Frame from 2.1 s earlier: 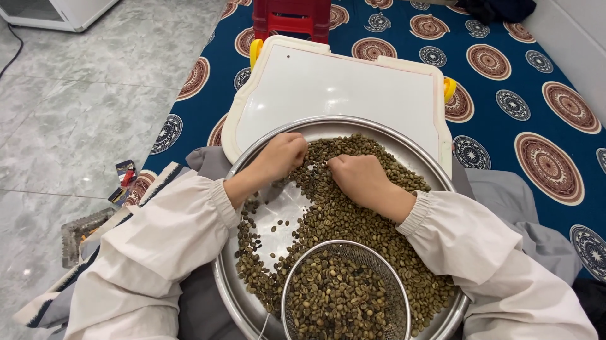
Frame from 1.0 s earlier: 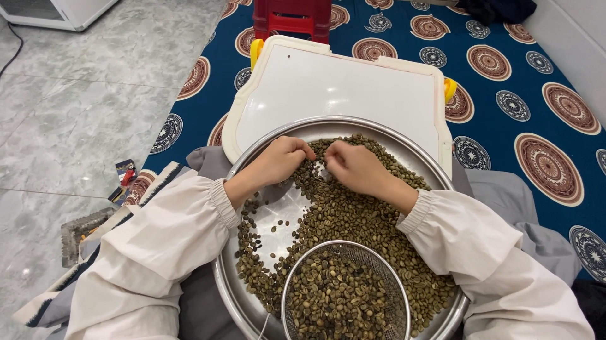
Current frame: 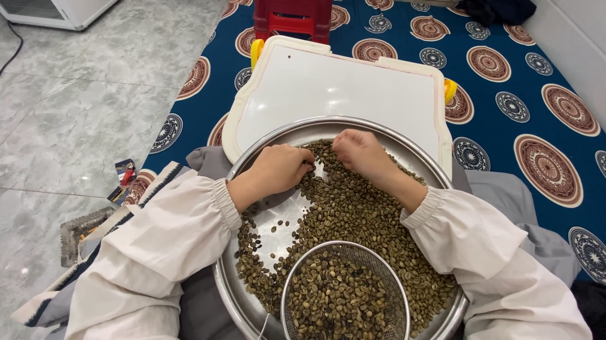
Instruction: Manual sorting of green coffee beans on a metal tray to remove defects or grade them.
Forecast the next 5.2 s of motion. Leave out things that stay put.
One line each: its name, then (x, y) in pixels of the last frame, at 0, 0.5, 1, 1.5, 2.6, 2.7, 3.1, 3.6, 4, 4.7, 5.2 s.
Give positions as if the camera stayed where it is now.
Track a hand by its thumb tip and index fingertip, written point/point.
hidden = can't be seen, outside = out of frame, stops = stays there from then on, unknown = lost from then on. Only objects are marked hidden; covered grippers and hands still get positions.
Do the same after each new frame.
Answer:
left hand: (306, 164)/(310, 162) (309, 165)/(308, 165) (317, 153)/(317, 155) (301, 143)/(305, 151) (307, 138)/(308, 142) (304, 139)/(308, 144) (309, 157)/(310, 158) (313, 156)/(311, 155) (300, 147)/(305, 148) (307, 173)/(308, 171) (297, 158)/(293, 174)
right hand: (338, 143)/(332, 147) (327, 171)/(319, 165) (325, 162)/(323, 161) (349, 140)/(338, 139) (340, 135)/(332, 139) (348, 129)/(340, 132) (327, 159)/(321, 158) (327, 160)/(325, 156) (353, 140)/(344, 143) (324, 171)/(327, 175) (325, 175)/(315, 177)

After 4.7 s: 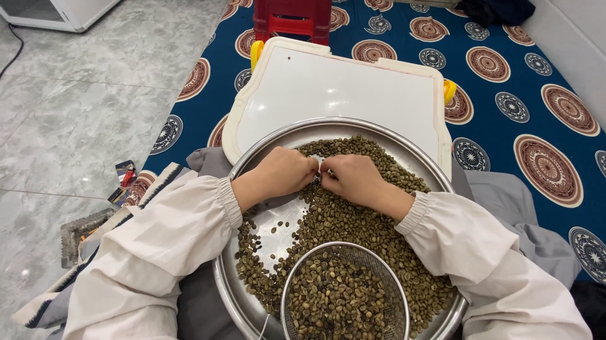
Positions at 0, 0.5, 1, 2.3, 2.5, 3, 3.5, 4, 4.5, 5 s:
left hand: (308, 173)/(308, 170) (297, 158)/(293, 173) (305, 174)/(310, 176) (298, 136)/(300, 138) (300, 137)/(300, 149) (316, 169)/(318, 182) (315, 182)/(316, 181) (317, 156)/(316, 155) (302, 166)/(307, 181) (298, 163)/(310, 171)
right hand: (324, 171)/(327, 175) (325, 175)/(315, 176) (329, 169)/(326, 165) (345, 162)/(333, 169) (336, 175)/(330, 172) (356, 135)/(353, 144) (333, 180)/(327, 178) (332, 168)/(339, 172) (340, 165)/(332, 169) (331, 173)/(334, 173)

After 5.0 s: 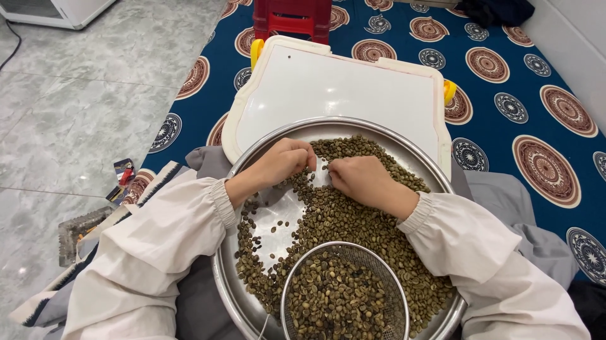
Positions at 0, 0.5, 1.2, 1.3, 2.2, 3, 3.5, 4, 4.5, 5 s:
small handful of coffee beans: hidden (365, 151) hidden hidden hidden hidden hidden (360, 175) hidden hidden
left hand: (300, 163)/(312, 171) (320, 185)/(320, 183) (306, 192)/(307, 190) (305, 194)/(305, 191) (294, 164)/(290, 166) (316, 186)/(315, 183) (303, 175)/(305, 183) (305, 195)/(310, 192) (311, 197)/(312, 195) (320, 186)/(318, 182)
right hand: (333, 173)/(336, 172) (358, 138)/(352, 148) (333, 174)/(329, 178) (346, 154)/(344, 161) (329, 162)/(325, 172) (336, 180)/(333, 179) (326, 183)/(322, 179) (352, 167)/(347, 172) (327, 192)/(326, 192) (332, 176)/(332, 181)

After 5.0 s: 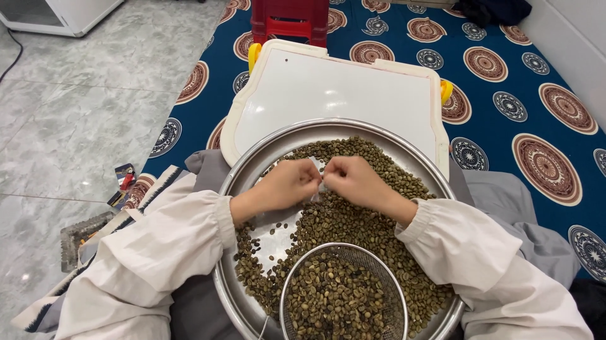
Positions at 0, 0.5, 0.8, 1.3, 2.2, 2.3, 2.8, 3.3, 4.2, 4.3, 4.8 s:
left hand: (315, 188)/(314, 184) (293, 147)/(298, 151) (292, 166)/(295, 166) (316, 193)/(318, 190) (283, 182)/(286, 188) (274, 187)/(280, 184) (287, 193)/(283, 192) (275, 181)/(276, 188) (296, 201)/(292, 197) (297, 201)/(299, 198) (286, 175)/(291, 178)
right hand: (327, 178)/(327, 183) (329, 190)/(322, 188) (326, 189)/(324, 188) (340, 150)/(334, 152) (313, 185)/(310, 180) (315, 183)/(314, 179) (331, 165)/(323, 171) (314, 184)/(314, 183) (329, 187)/(321, 184) (328, 185)/(324, 183) (331, 164)/(326, 172)

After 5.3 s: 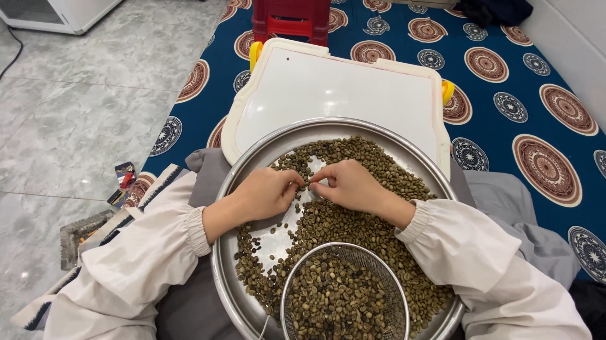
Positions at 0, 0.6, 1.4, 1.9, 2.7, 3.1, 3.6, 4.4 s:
left hand: (291, 187)/(297, 184) (296, 185)/(293, 184) (297, 189)/(295, 188) (301, 188)/(300, 185) (273, 192)/(277, 191) (284, 186)/(279, 187) (291, 188)/(288, 181) (281, 179)/(292, 186)
right hand: (319, 188)/(313, 185) (316, 182)/(315, 180) (313, 183)/(307, 179) (313, 184)/(312, 180) (304, 188)/(299, 185) (299, 188)/(294, 180) (302, 186)/(302, 180) (310, 187)/(305, 190)

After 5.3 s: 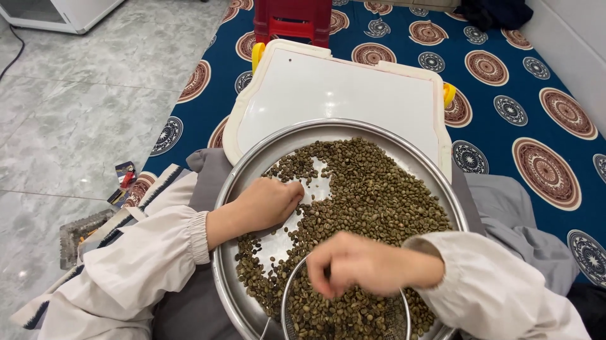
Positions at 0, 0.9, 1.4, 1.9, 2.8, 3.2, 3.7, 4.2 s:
left hand: (297, 197)/(292, 195) (343, 330)/(349, 326) (321, 225)/(326, 227) (308, 212)/(309, 211) (291, 186)/(295, 200) (295, 201)/(294, 205) (289, 174)/(286, 177) (294, 206)/(301, 201)
right hand: (340, 280)/(334, 295) (314, 206)/(308, 198) (321, 178)/(318, 185) (325, 187)/(318, 195) (318, 190)/(311, 188) (316, 193)/(320, 191) (315, 199)/(308, 198) (322, 181)/(315, 188)

